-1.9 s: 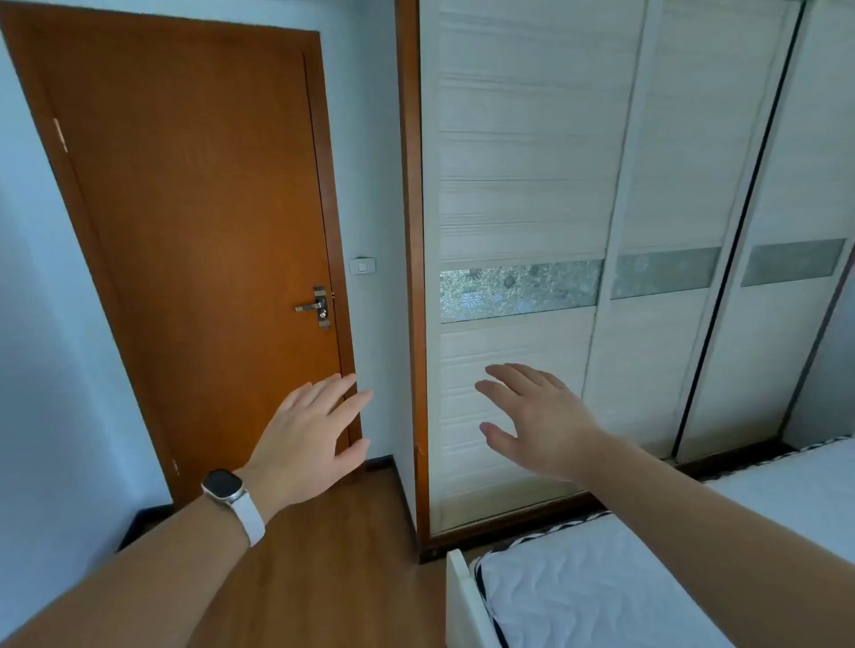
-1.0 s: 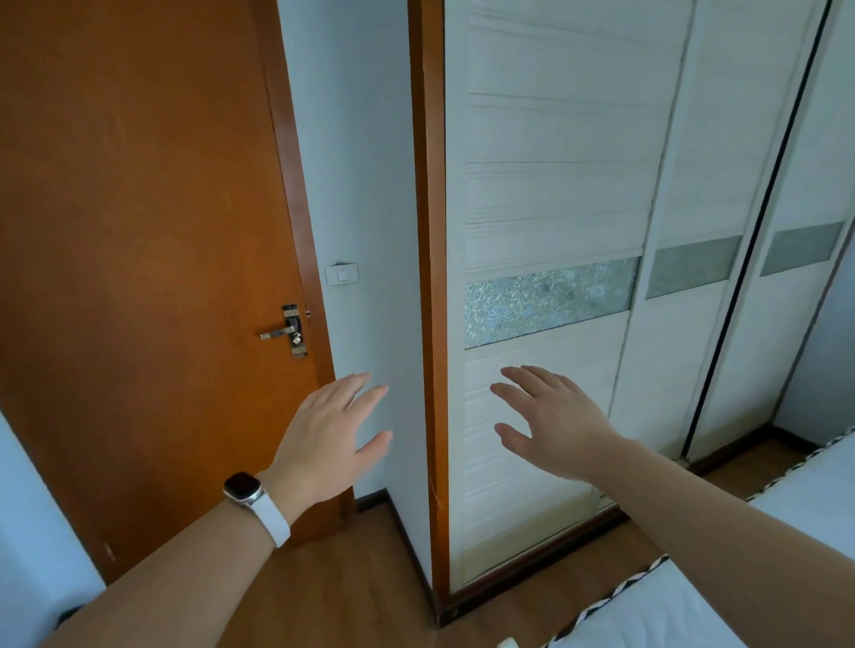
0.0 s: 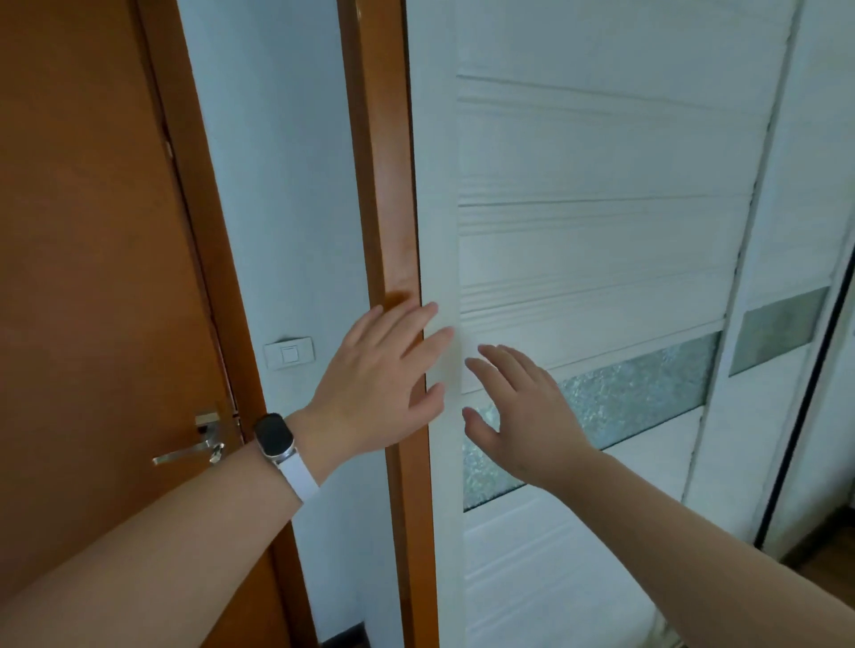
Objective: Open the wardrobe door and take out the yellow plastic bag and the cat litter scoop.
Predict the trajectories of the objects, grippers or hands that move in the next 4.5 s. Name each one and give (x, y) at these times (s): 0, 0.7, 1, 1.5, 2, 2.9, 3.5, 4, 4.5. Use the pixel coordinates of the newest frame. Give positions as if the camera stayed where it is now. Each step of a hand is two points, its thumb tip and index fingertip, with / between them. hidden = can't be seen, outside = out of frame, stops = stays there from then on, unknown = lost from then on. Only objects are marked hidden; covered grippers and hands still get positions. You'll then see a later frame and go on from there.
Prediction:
white sliding wardrobe door: (598, 350) (597, 347) (602, 349) (645, 336) (656, 329) (699, 309) (728, 295) (734, 283) (750, 271)
left hand: (439, 380)/(444, 329) (419, 335)/(425, 309) (416, 329)/(422, 315) (432, 344)/(446, 314) (558, 285)/(554, 224) (630, 268)/(620, 217) (673, 264)/(662, 222) (697, 259)/(686, 221) (725, 260)/(720, 218)
right hand: (470, 410)/(474, 364) (424, 364)/(448, 310) (441, 360)/(464, 308) (507, 346)/(529, 300) (523, 352)/(564, 311) (598, 341)/(634, 301) (632, 330)/(665, 292) (656, 322)/(687, 291) (690, 309)/(722, 285)

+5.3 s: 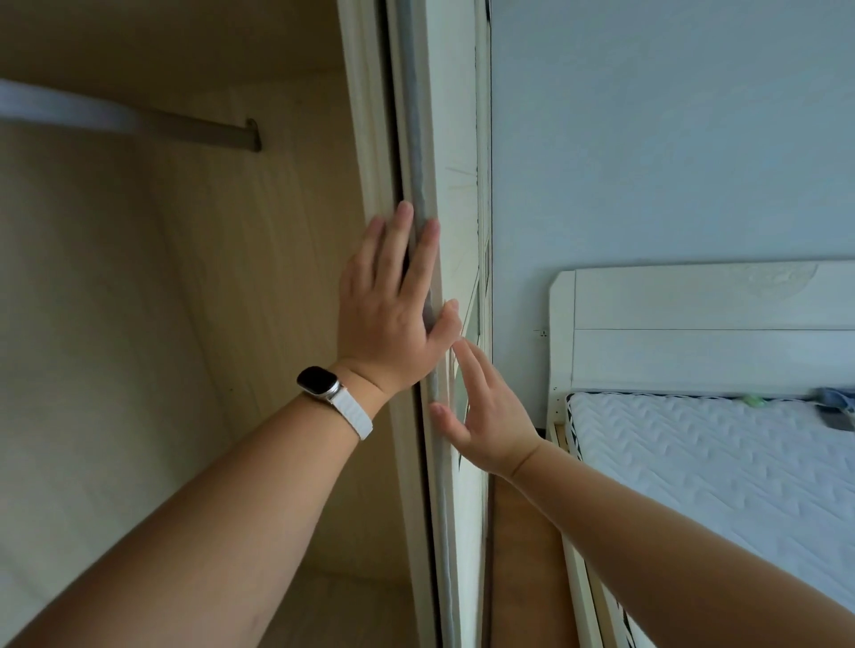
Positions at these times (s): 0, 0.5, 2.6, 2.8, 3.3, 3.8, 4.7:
white sliding wardrobe door: (461, 287) (471, 314) hidden hidden hidden hidden hidden
left hand: (451, 296)/(425, 221) (339, 453)/(319, 401) outside unknown
right hand: (431, 395)/(449, 329) (405, 454)/(394, 404) outside outside outside outside outside

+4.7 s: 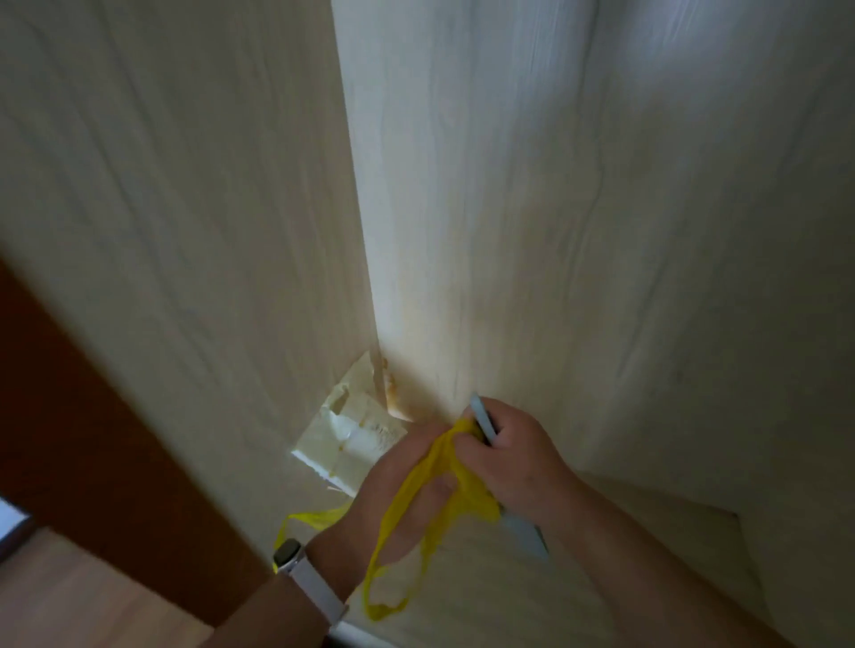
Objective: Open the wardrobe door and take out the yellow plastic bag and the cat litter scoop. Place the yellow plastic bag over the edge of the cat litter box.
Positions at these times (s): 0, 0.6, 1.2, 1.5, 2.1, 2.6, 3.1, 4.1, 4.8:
yellow plastic bag: (434, 494) outside outside outside hidden hidden hidden hidden hidden
pale blue litter scoop: (514, 494) (499, 557) outside outside outside hidden outside hidden hidden
left hand: (453, 461)/(458, 421) (397, 541)/(399, 517) outside outside unknown
right hand: (458, 437)/(468, 445) (418, 478)/(434, 493) (37, 637)/(80, 640) outside unknown

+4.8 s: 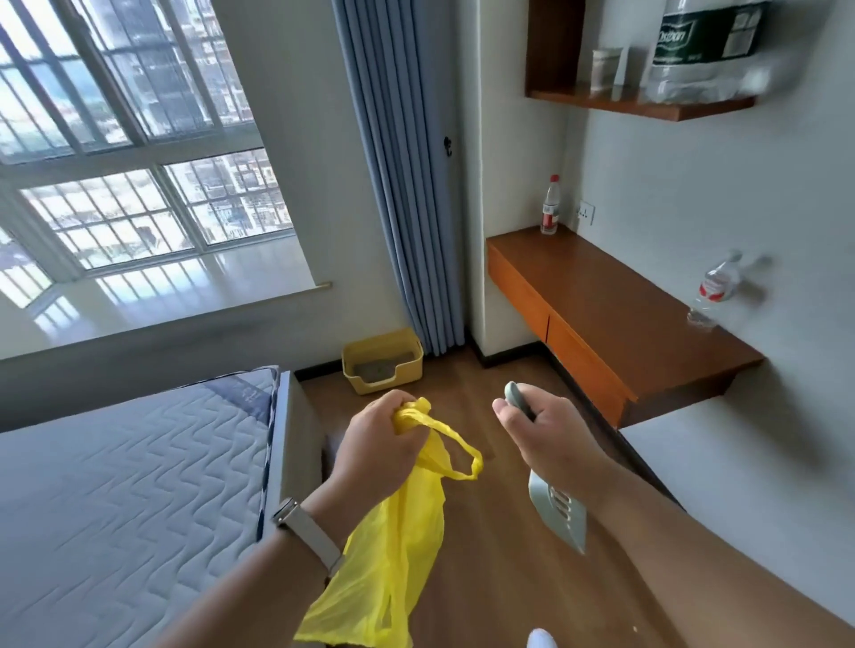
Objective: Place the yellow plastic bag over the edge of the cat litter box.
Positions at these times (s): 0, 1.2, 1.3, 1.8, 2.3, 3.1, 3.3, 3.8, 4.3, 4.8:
yellow plastic bag: (394, 534) (366, 317) (352, 306) (342, 284) (361, 263) (357, 331) (366, 361) (366, 393) stops
pale blue litter scoop: (552, 492) (445, 268) (427, 259) (412, 241) (415, 229) (393, 305) (395, 334) (392, 363) (383, 354) (384, 373)
left hand: (420, 422)/(425, 408) (368, 266)/(368, 262) (354, 257)/(355, 253) (342, 242)/(341, 241) (353, 235)/(352, 233) (352, 309)/(352, 310) (360, 339)/(360, 339) (369, 368)/(368, 369) (367, 371)/(364, 375) (356, 376)/(354, 382)
right hand: (496, 402)/(529, 429) (412, 239)/(429, 245) (396, 232)/(413, 238) (388, 217)/(402, 221) (392, 215)/(404, 218) (383, 295)/(390, 297) (386, 323)/(393, 325) (382, 348)/(390, 355) (384, 349)/(384, 350) (390, 373)/(387, 374)

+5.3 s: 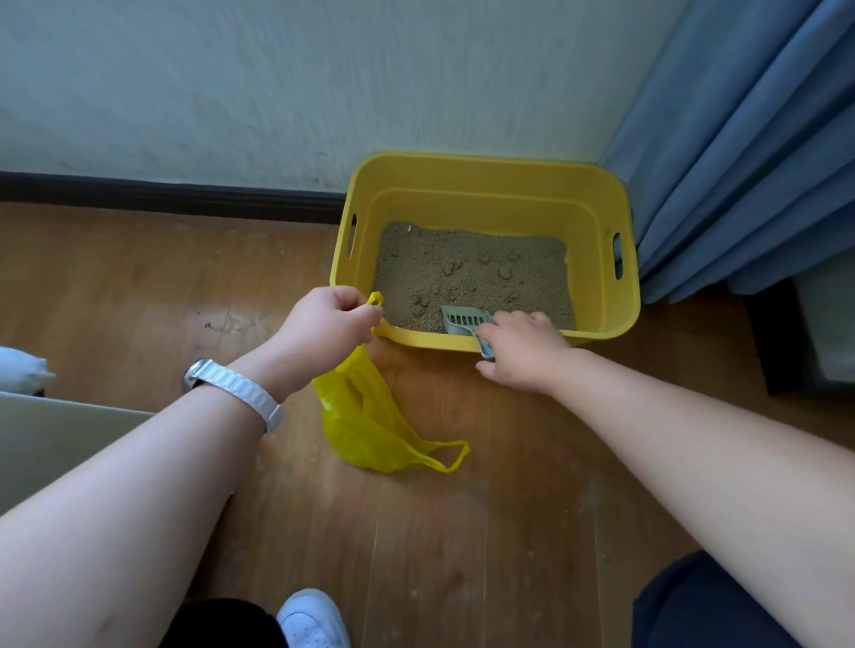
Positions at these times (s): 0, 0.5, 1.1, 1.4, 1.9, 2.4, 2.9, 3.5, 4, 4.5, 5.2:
yellow plastic bag: (367, 414) (455, 401) (495, 398) (520, 411) (528, 361) (529, 319) (522, 316) (540, 306) (539, 299) (585, 306) (489, 394)
left hand: (379, 307)/(376, 328) (461, 239)/(467, 259) (479, 272)/(482, 226) (516, 365)/(484, 331) (464, 309)/(464, 310) (435, 282)/(450, 269) (473, 258)/(470, 264) (450, 293)/(436, 307) (447, 291)/(450, 263) (536, 303)/(496, 287) (405, 372)/(388, 372)
right hand: (476, 362)/(479, 336) (441, 360)/(438, 316) (504, 345)/(510, 352) (521, 328)/(519, 339) (602, 322)/(587, 323) (607, 285)/(603, 266) (625, 303)/(631, 271) (626, 281)/(617, 265) (632, 282)/(642, 304) (673, 264)/(663, 278) (553, 363)/(563, 386)

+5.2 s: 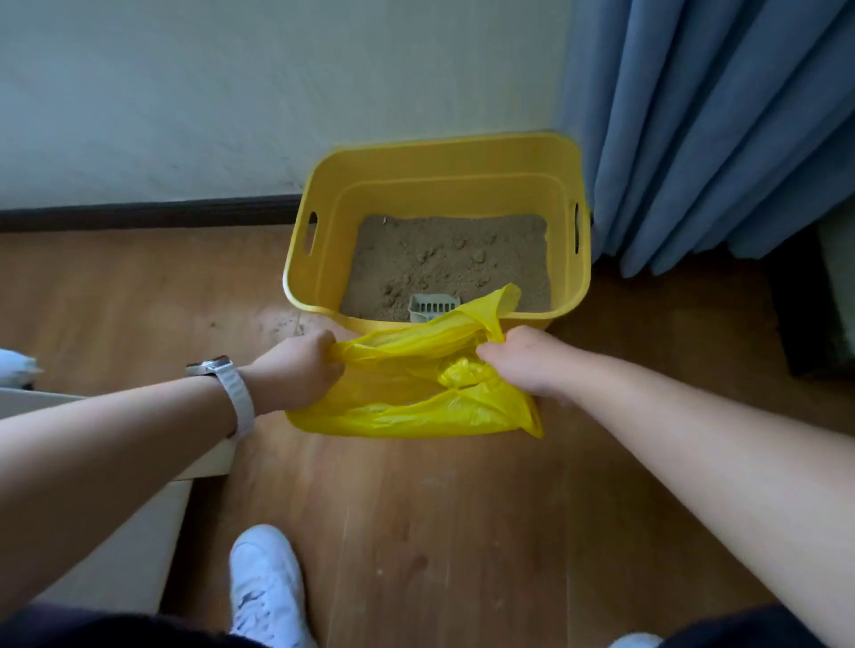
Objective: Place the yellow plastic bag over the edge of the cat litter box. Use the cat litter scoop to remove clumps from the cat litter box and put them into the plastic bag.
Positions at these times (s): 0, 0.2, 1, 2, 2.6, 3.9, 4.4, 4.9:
yellow plastic bag: (425, 378) (409, 396) (409, 385) (389, 371) stops
pale blue litter scoop: (434, 309) (434, 309) (434, 309) (434, 309) (421, 305) (528, 230) (510, 241) (462, 245)
left hand: (337, 359)/(324, 359) (329, 358)/(315, 369) (363, 334)/(357, 349) (311, 350)/(314, 335) (327, 295)/(327, 286) (342, 307)/(319, 310) stops
right hand: (481, 344)/(494, 368) (465, 376)/(479, 400) (464, 356)/(465, 382) (436, 346)/(447, 349) (409, 305)/(434, 300) (538, 219)/(545, 217) (516, 232)/(531, 230) (471, 233)/(474, 236)

